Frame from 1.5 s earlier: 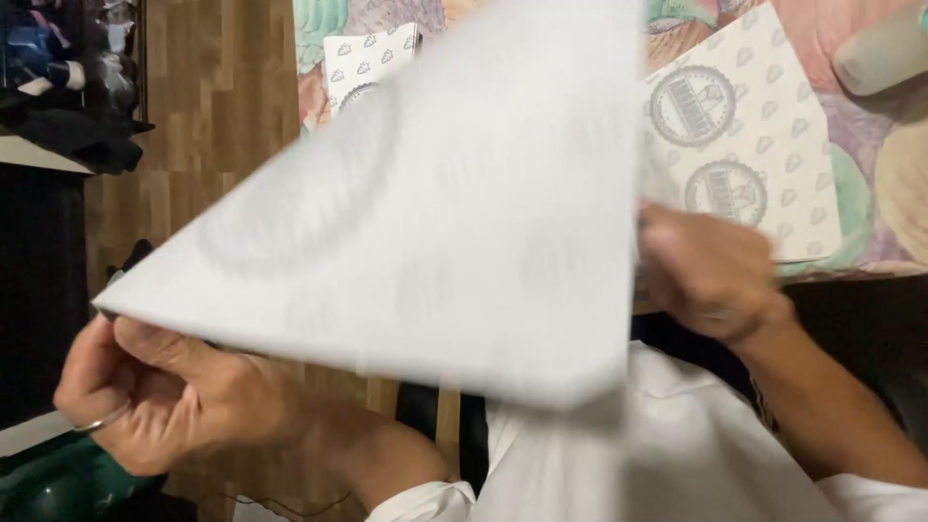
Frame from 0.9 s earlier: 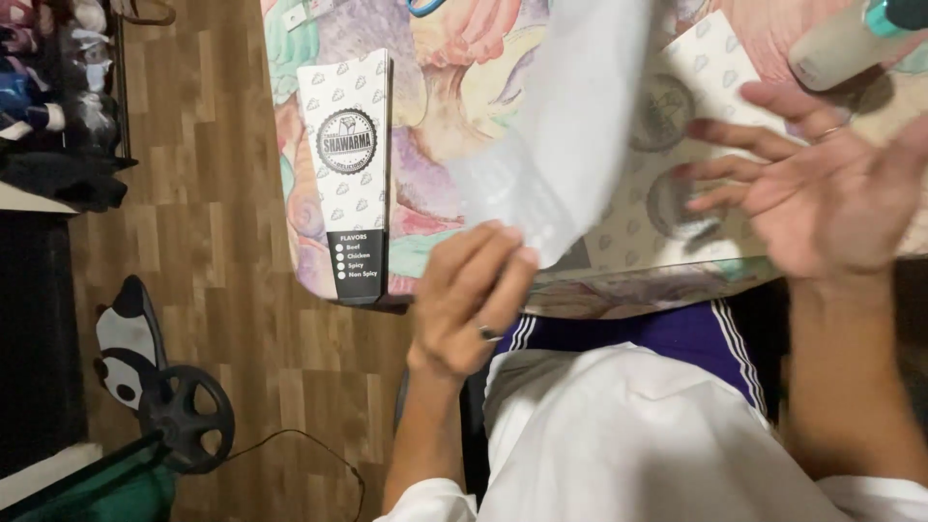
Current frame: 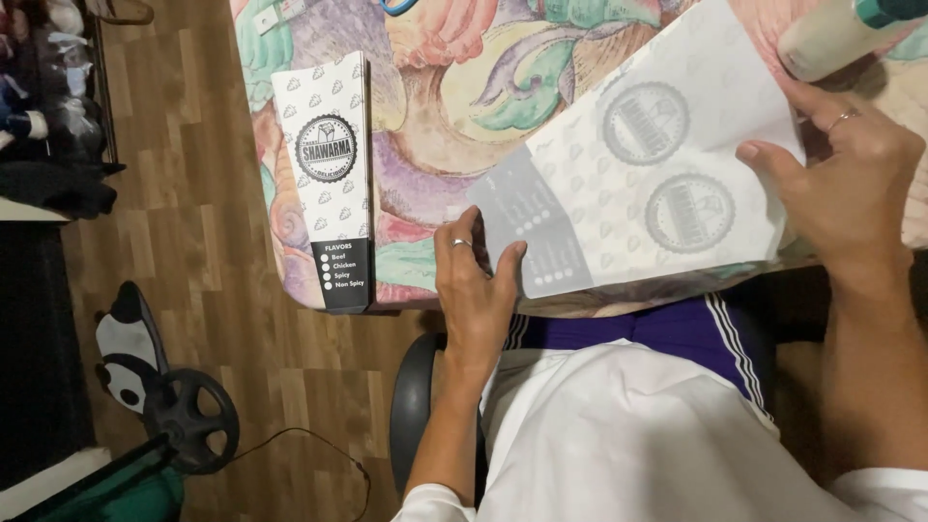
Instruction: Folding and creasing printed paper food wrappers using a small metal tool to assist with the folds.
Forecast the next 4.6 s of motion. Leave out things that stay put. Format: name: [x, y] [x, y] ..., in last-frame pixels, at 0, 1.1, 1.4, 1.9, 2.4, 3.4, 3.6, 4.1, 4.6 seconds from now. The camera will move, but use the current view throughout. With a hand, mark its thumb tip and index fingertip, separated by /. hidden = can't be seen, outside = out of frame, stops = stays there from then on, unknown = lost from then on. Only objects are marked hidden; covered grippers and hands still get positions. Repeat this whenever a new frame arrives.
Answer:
printed shawarma wrapper sheet: [638, 181] [684, 168] [673, 189] [664, 149] [662, 131] [645, 181] [647, 177] [645, 176] [631, 174]
stack of unfolded shawarma wrappers: [638, 188] [682, 170] [671, 192] [661, 151] [660, 133] [644, 184] [647, 182] [644, 180] [631, 178]
left hand: [519, 242]/[474, 210] [509, 218]/[408, 176] [503, 215]/[488, 195] [507, 215]/[490, 190] [506, 213]/[503, 198] [490, 222]/[475, 211] [569, 276]/[568, 269] [566, 264]/[564, 263] [569, 270]/[570, 259]
right hand: [753, 145]/[786, 81] [797, 140]/[859, 120] [792, 146]/[859, 74] [752, 138]/[789, 87] [741, 130]/[814, 78] [754, 191]/[774, 169] [755, 192]/[773, 169] [743, 199]/[781, 157] [728, 266]/[735, 244]

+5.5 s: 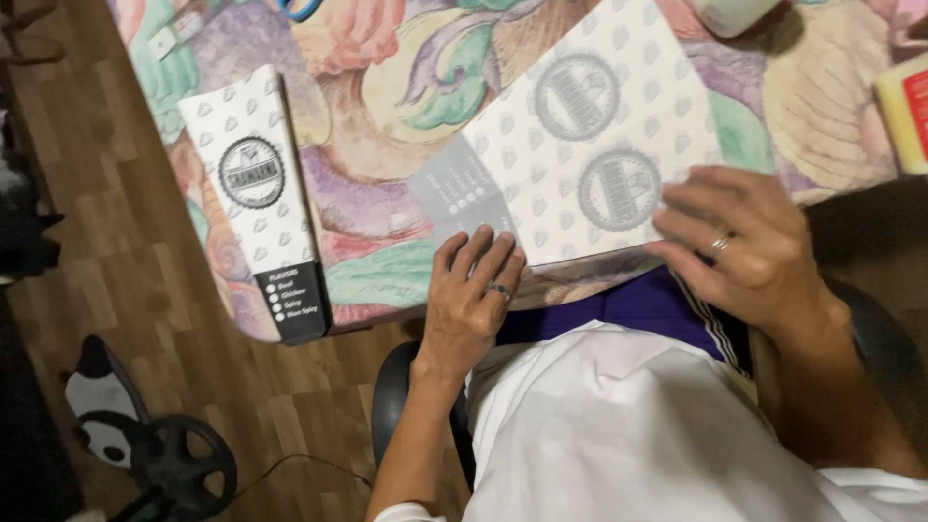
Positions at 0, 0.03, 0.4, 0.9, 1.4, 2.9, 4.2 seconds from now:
printed shawarma wrapper sheet: [573, 152] [573, 153] [577, 150] [574, 154] [577, 150] [593, 144] [577, 149]
left hand: [523, 258]/[520, 253] [522, 258]/[519, 253] [521, 263]/[520, 251] [522, 264]/[519, 254] [525, 258]/[521, 251] [527, 255]/[523, 252] [466, 269]/[440, 258]
right hand: [640, 237]/[663, 217] [625, 242]/[643, 223] [547, 256]/[547, 248] [549, 256]/[551, 250] [544, 255]/[549, 250] [540, 264]/[545, 249] [547, 260]/[532, 250]

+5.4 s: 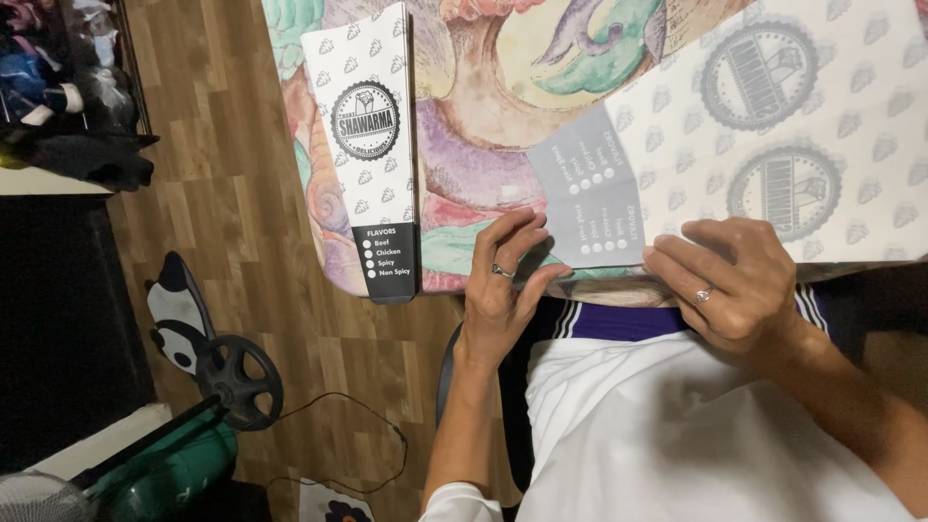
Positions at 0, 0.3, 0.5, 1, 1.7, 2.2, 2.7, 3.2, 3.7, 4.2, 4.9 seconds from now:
printed shawarma wrapper sheet: [732, 145] [731, 147] [732, 148] [730, 147] [731, 148] [731, 150] [735, 144] [747, 141] [754, 137] [748, 145] [745, 143]
left hand: [563, 263]/[541, 230] [564, 262]/[540, 230] [564, 264]/[543, 231] [565, 265]/[540, 230] [566, 263]/[539, 229] [567, 269]/[538, 226] [593, 262]/[590, 255] [600, 257]/[601, 247] [595, 256]/[589, 251] [591, 250]/[584, 253] [590, 239]/[577, 251]
right hand: [671, 266]/[648, 253] [671, 268]/[649, 253] [676, 265]/[648, 251] [683, 266]/[644, 254] [681, 264]/[644, 255] [682, 262]/[642, 254] [662, 259]/[647, 254] [666, 251]/[653, 249] [686, 265]/[657, 255] [670, 238]/[668, 242] [653, 236]/[663, 241]

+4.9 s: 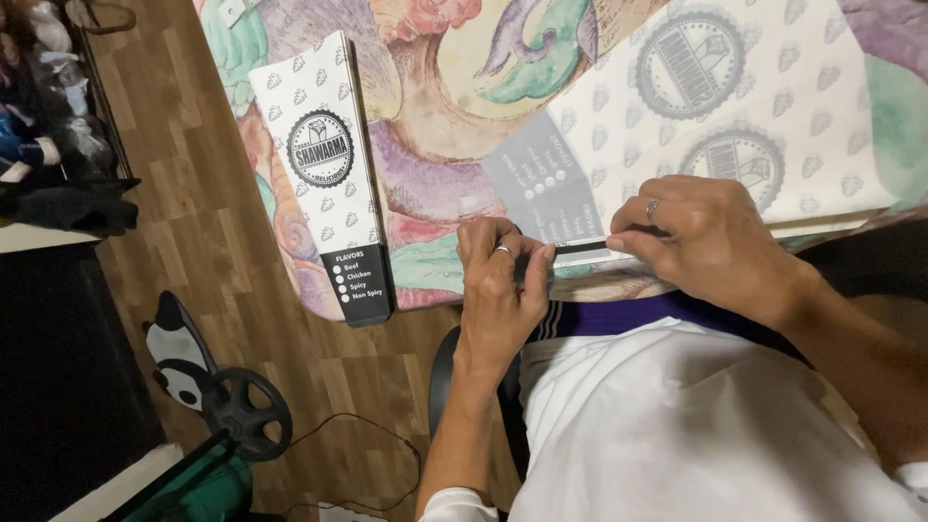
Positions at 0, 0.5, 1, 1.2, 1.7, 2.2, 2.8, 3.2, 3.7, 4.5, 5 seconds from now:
left hand: [545, 243]/[536, 255] [527, 270]/[565, 241] [577, 273]/[596, 248] [611, 289]/[617, 246] [653, 300]/[641, 242] [600, 274]/[689, 238] [588, 268]/[706, 236] [586, 270]/[704, 235] [577, 271]/[700, 233] [583, 275]/[698, 232] [568, 273]/[696, 231]
right hand: [610, 233]/[620, 236] [615, 225]/[625, 232] [651, 231]/[668, 232] [664, 232]/[674, 232] [661, 221]/[671, 229] [723, 220]/[726, 224] [736, 221]/[769, 214] [757, 211]/[778, 213] [822, 198]/[840, 199] outside outside

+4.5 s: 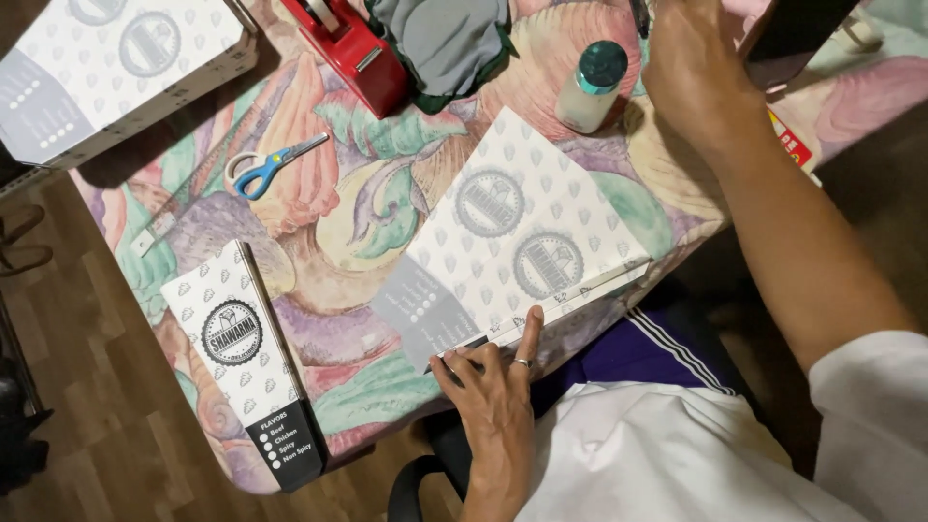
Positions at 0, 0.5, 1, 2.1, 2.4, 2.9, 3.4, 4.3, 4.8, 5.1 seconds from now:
small round blue-capped creasing tool: hidden [626, 5] hidden [633, 265] [563, 298] [559, 301] [524, 324] hidden hidden [388, 366]
left hand: [474, 370]/[534, 311] [464, 372]/[532, 311] [467, 374]/[526, 310] [484, 374]/[528, 313] [481, 368]/[528, 312] [495, 377]/[512, 319] [514, 366]/[476, 332] [487, 353]/[457, 355] [489, 355]/[468, 348] [413, 360]/[385, 359]
right hand: [677, 48]/[655, 9] [675, 8]/outside [693, 28]/[733, 67] [615, 285]/[609, 263] [574, 311]/[563, 288] [562, 315]/[546, 294] [514, 344]/[501, 322] [541, 317]/[530, 321] stops

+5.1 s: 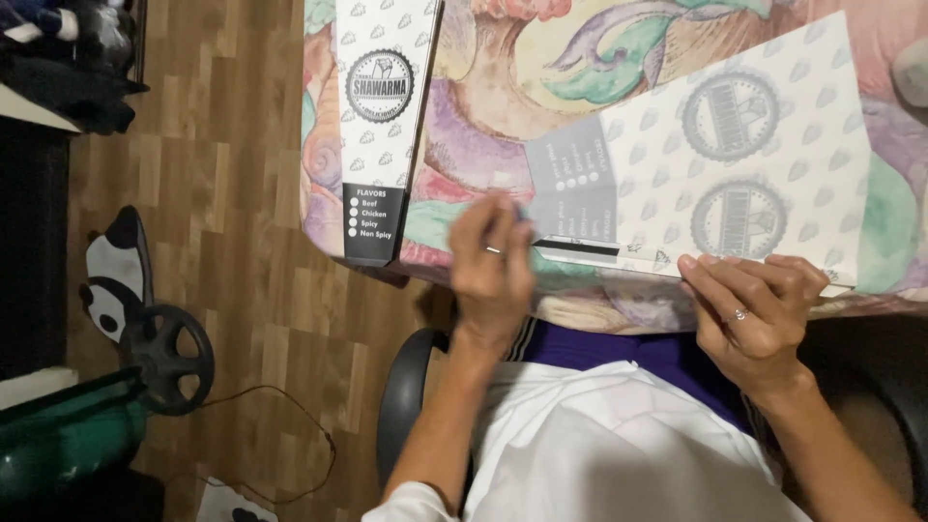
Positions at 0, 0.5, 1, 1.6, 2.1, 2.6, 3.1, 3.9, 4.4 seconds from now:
printed shawarma wrapper sheet: [703, 171] [709, 169] [716, 172] [718, 174] [709, 168] outside [705, 157] [695, 169] [695, 168]
small round blue-capped creasing tool: [513, 216] [499, 217] [485, 217] stops
left hand: [541, 226]/[526, 205] [518, 228]/[514, 204] [556, 237]/[558, 254] [613, 241]/[615, 244] [620, 294]/[612, 271] [618, 293]/[610, 273] [628, 289]/[617, 260] [641, 279]/[625, 236] [640, 279]/[623, 237]
right hand: [695, 270]/[686, 264] [686, 274]/[688, 264] [698, 270]/[692, 262] [690, 258]/[699, 260] [694, 244]/[703, 262] [909, 212]/[894, 229] [686, 229]/[680, 258] [661, 71]/[660, 59] [681, 83]/[673, 73]

